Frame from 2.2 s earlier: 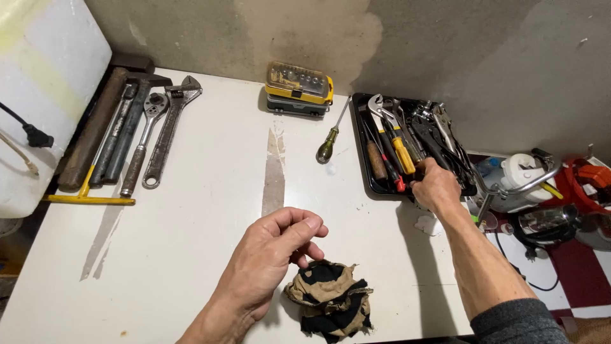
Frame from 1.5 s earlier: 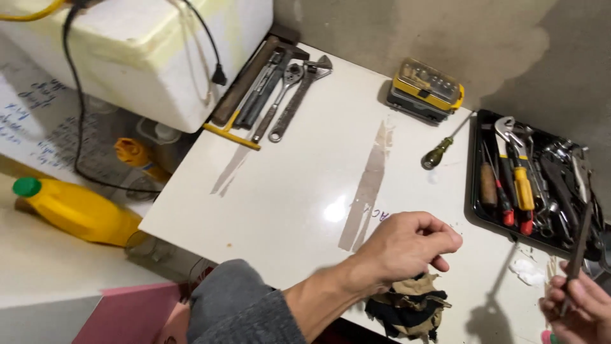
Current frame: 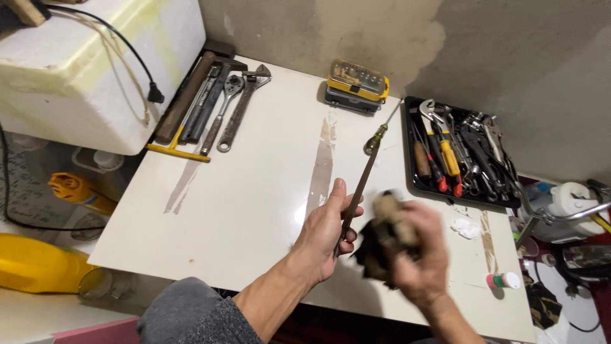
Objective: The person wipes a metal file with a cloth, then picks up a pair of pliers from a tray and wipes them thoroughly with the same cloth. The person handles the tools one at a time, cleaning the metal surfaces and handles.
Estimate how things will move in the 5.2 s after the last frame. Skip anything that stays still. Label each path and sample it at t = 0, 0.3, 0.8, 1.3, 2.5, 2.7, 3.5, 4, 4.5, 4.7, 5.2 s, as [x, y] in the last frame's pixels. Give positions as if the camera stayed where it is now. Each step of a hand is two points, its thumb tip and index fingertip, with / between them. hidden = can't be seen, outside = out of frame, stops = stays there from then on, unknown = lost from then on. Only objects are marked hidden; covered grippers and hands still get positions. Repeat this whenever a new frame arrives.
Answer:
dark metal file: [357, 196] [391, 222] [395, 208] [399, 194] [396, 210] [407, 199] [408, 221] [421, 232] [403, 214] [434, 196] [401, 200]
black and tan cloth: [387, 239] [417, 204] [405, 217] [390, 246] [439, 226] [397, 239] [435, 217] [466, 224] [458, 216] [409, 224] [418, 233]
left hand: [340, 180]/[364, 201] [386, 206]/[388, 234] [385, 221]/[396, 226] [364, 186]/[384, 214] [386, 217]/[396, 213] [378, 225]/[392, 228] [395, 215]/[402, 238] [404, 242]/[411, 255] [389, 224]/[400, 233] [390, 233]/[395, 244] [393, 224]/[388, 217]
right hand: [385, 238]/[398, 217] [431, 212]/[432, 189] [419, 232]/[416, 202] [390, 256]/[392, 237] [440, 223]/[445, 199] [408, 250]/[401, 221] [444, 215]/[442, 194] [458, 199]/[474, 186] [451, 202]/[459, 193] [403, 226]/[410, 213] [437, 200]/[406, 201]

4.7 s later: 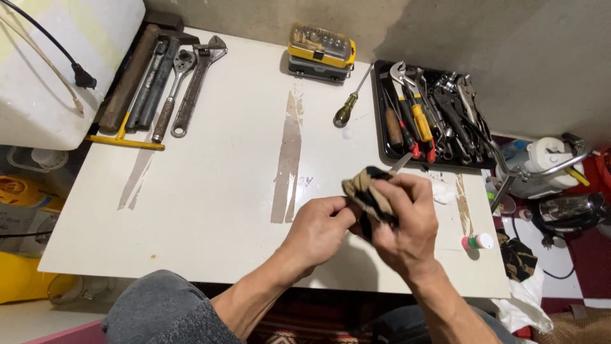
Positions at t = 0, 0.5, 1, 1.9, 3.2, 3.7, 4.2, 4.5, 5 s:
dark metal file: [397, 166] [363, 174] [353, 213] [333, 169] hidden hidden [165, 106] [161, 114] [161, 114]
black and tan cloth: [370, 199] [379, 207] [370, 224] [354, 225] [363, 232] [354, 235] [346, 237] [341, 238] [329, 248]
left hand: [354, 209]/[360, 220] [356, 200]/[353, 192] [341, 176]/[326, 167] [344, 166]/[338, 182] [166, 119]/[165, 124] [164, 107]/[152, 105] [160, 107]/[156, 108] [232, 124]/[228, 127] [343, 142]/[333, 137]
right hand: [368, 200]/[373, 187] [398, 170]/[368, 174] [341, 211]/[353, 191] [350, 209]/[349, 198] [346, 236]/[352, 223] unknown

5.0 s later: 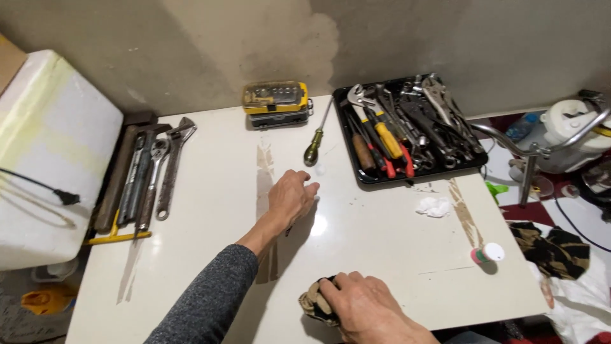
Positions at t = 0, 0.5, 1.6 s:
left hand: [314, 183]/[308, 179] [360, 156]/[350, 162] [389, 144]/[385, 147]
right hand: [344, 326]/[326, 291] [307, 329]/[318, 292] [320, 313]/[322, 306]

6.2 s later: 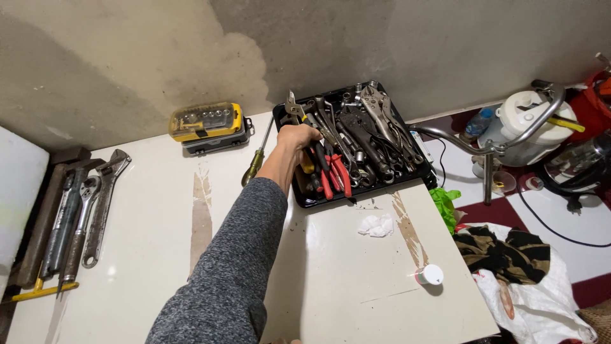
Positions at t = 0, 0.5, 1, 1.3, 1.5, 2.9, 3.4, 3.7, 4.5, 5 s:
black and tan cloth: hidden hidden [254, 340] [252, 334] [272, 313] [271, 268] [244, 272] [260, 250] [255, 269] [283, 262]
groove-joint pliers with black and yellow handles: [304, 132] [304, 107] [267, 61] [177, 108] [133, 167] [201, 290] [219, 312] [233, 307] [216, 304] [210, 304]
left hand: [319, 135]/[306, 133] [322, 123]/[318, 114] [283, 104]/[278, 90] [212, 175]/[212, 149] [161, 251]/[162, 215] [195, 331]/[216, 294] [225, 343]/[237, 330] outside/[247, 327] outside/[236, 319] outside/[229, 318]

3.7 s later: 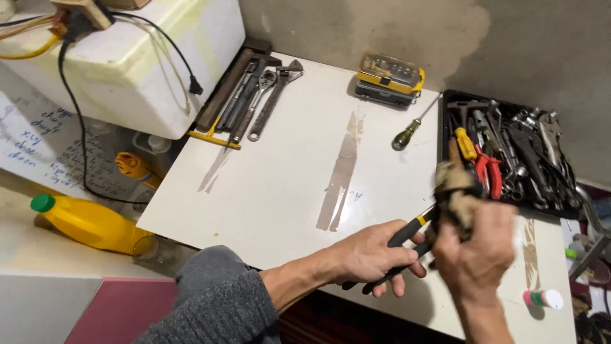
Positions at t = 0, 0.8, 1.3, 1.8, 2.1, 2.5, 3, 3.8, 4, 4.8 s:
black and tan cloth: [455, 199] [450, 210] [501, 216] [512, 215] [443, 228] [464, 216] [480, 223] [464, 218] [431, 212] [428, 224]
groove-joint pliers with black and yellow handles: [420, 227] [413, 218] [411, 215] [422, 250] [411, 221] [417, 221] [423, 217] [404, 209] [407, 229] [407, 230]
left hand: [416, 253]/[418, 248] [414, 251]/[415, 238] [408, 248]/[411, 234] [409, 277]/[415, 265] [410, 251]/[410, 239] [417, 253]/[418, 244] [425, 248]/[425, 235] [402, 236]/[404, 220] [410, 249]/[414, 241] [402, 253]/[406, 236]
right hand: [450, 216]/[453, 211] [446, 211]/[453, 202] [472, 213]/[479, 194] [519, 197]/[520, 184] [445, 220]/[452, 199] [466, 221]/[472, 219] [486, 206]/[492, 199] [462, 208]/[474, 202] [432, 211]/[440, 200] [428, 216]/[438, 202]

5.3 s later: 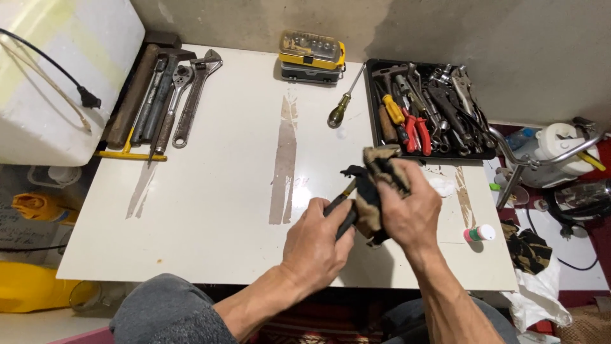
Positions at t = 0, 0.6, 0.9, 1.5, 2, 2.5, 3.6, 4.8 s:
black and tan cloth: [378, 191] [401, 201] [400, 184] [353, 200] [389, 185] [388, 175] [392, 177] [413, 180]
groove-joint pliers with black and yellow handles: [348, 203] [363, 202] [349, 197] [342, 209] [349, 206] [354, 205] [354, 210] [359, 213]
left hand: [352, 230]/[353, 209] [368, 235]/[357, 226] [354, 217]/[348, 219] [346, 223]/[351, 211] [347, 230]/[355, 217] [348, 230]/[359, 216] [331, 240]/[350, 215] [354, 237]/[366, 224]
right hand: [381, 178]/[380, 171] [395, 182]/[403, 166] [393, 177]/[402, 158] [372, 204]/[359, 183] [395, 180]/[394, 149] [390, 171]/[390, 144] [397, 151]/[399, 157] [411, 170]/[412, 144]

